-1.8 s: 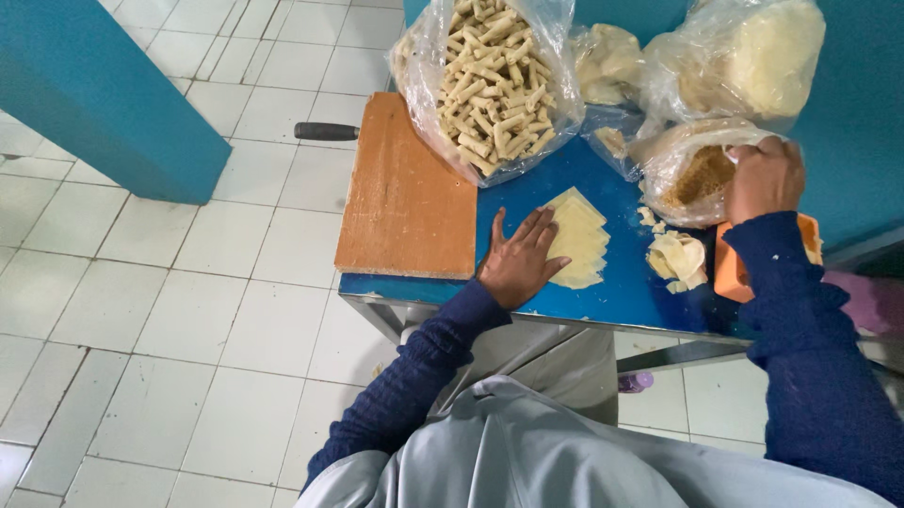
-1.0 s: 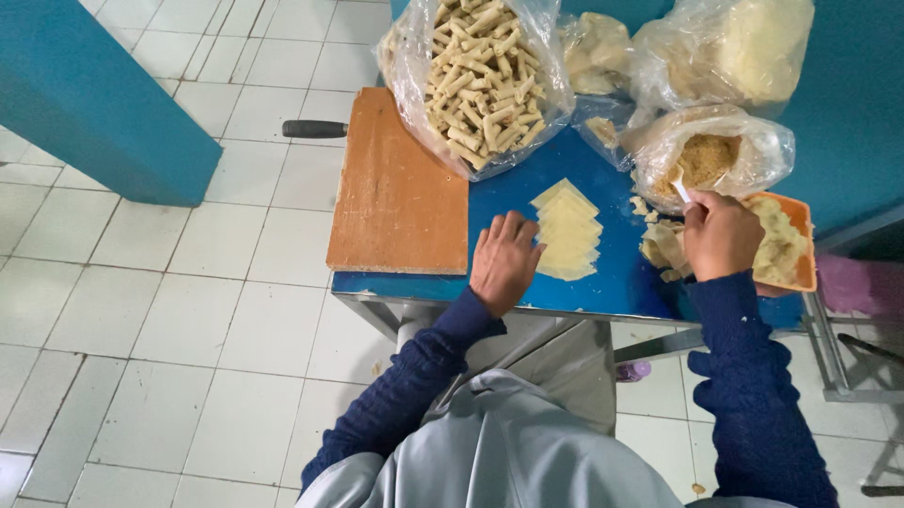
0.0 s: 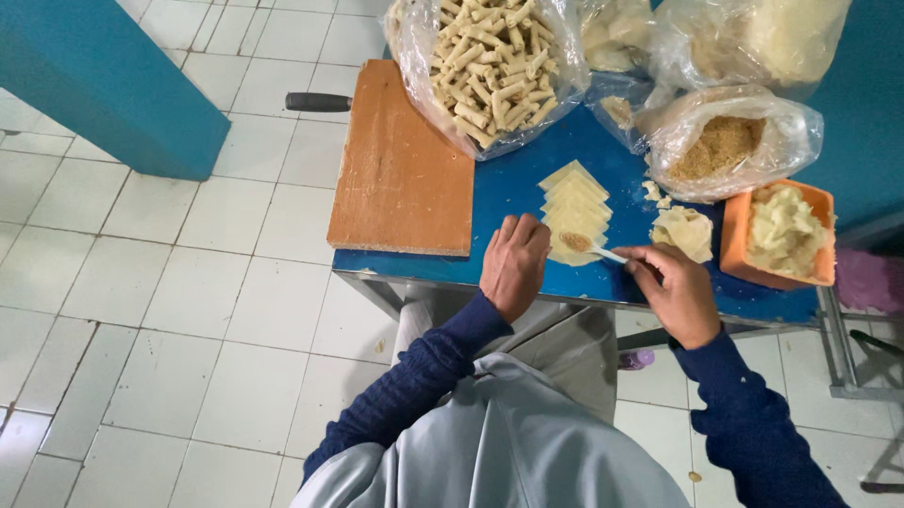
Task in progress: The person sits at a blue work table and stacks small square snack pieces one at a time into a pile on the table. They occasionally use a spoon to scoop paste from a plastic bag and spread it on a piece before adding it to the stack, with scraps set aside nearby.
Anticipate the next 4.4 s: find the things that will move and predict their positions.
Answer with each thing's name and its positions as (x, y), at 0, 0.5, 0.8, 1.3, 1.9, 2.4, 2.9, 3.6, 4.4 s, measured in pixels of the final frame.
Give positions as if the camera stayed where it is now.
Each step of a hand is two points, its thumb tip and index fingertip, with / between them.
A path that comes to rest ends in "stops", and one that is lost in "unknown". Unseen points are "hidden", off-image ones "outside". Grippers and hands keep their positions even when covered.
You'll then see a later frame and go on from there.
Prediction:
small white plastic spoon: (596, 250) (591, 249) (597, 249) (716, 156) stops
left hand: (547, 250)/(546, 240) (545, 250)/(542, 239) (544, 246)/(543, 243) (549, 246)/(547, 243) (550, 245)/(551, 237) (563, 260)/(559, 237) (562, 247)/(562, 245) stops
right hand: (630, 264)/(621, 248) (637, 263)/(616, 246) (649, 268)/(631, 251) (720, 186)/(728, 164) (603, 256)/(608, 253) (591, 263)/(590, 250) (586, 235)/(589, 231) (575, 249)/(577, 241) (584, 244)/(580, 233)

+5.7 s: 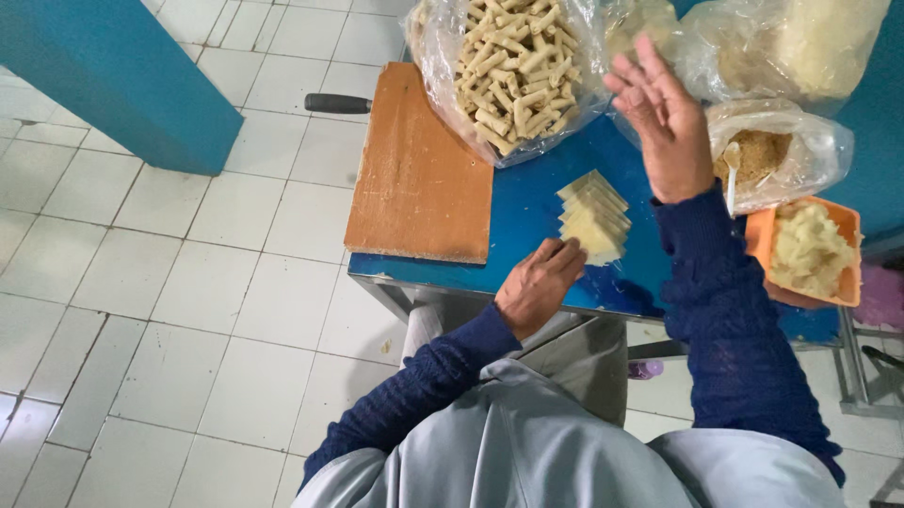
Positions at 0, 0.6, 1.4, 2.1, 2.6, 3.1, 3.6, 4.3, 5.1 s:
small white plastic spoon: (732, 172) (731, 172) (723, 193) (617, 251) (612, 250) (734, 172) stops
left hand: (577, 280)/(583, 256) (578, 279)/(583, 255) (572, 273)/(579, 253) (556, 257)/(550, 242) (546, 253)/(543, 243) (551, 250)/(551, 248) (581, 235)/(585, 224) (560, 240)/(557, 234) (585, 254)/(583, 237)
right hand: (639, 99)/(654, 47) (734, 204)/(744, 193) (740, 220)/(739, 212) (655, 276)/(646, 259) (667, 280)/(646, 257) (754, 204)/(758, 190) (619, 249)/(627, 243) (615, 251)/(612, 234) (609, 247)/(610, 241)

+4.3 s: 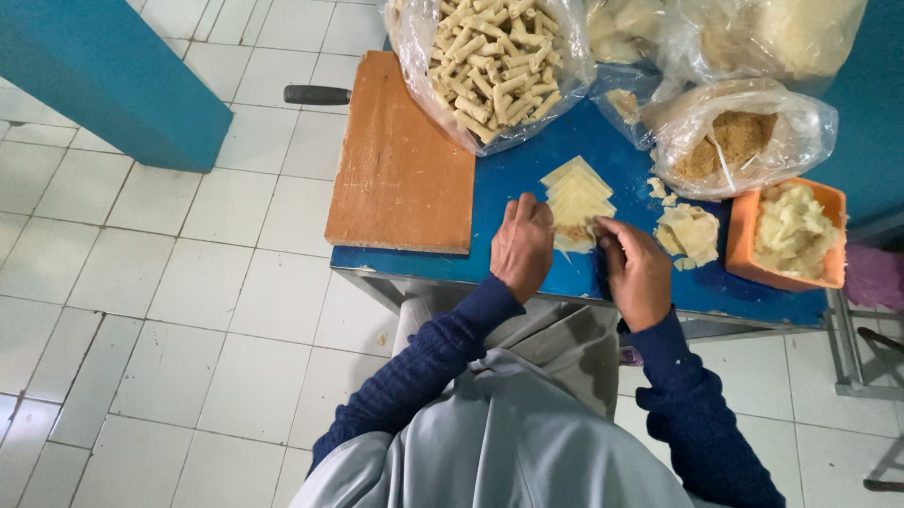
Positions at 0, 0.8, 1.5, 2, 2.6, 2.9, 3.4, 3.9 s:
left hand: (548, 228)/(545, 223) (574, 242)/(571, 225) (568, 222)/(571, 222) (559, 224)/(569, 223) (568, 224)/(570, 222) (569, 232)/(571, 221) (562, 229)/(567, 211) (565, 226)/(572, 215)
right hand: (604, 239)/(600, 221) (597, 234)/(599, 228) (586, 234)/(586, 223) (578, 236)/(586, 227) (580, 233)/(586, 226) (583, 226)/(588, 217) stops

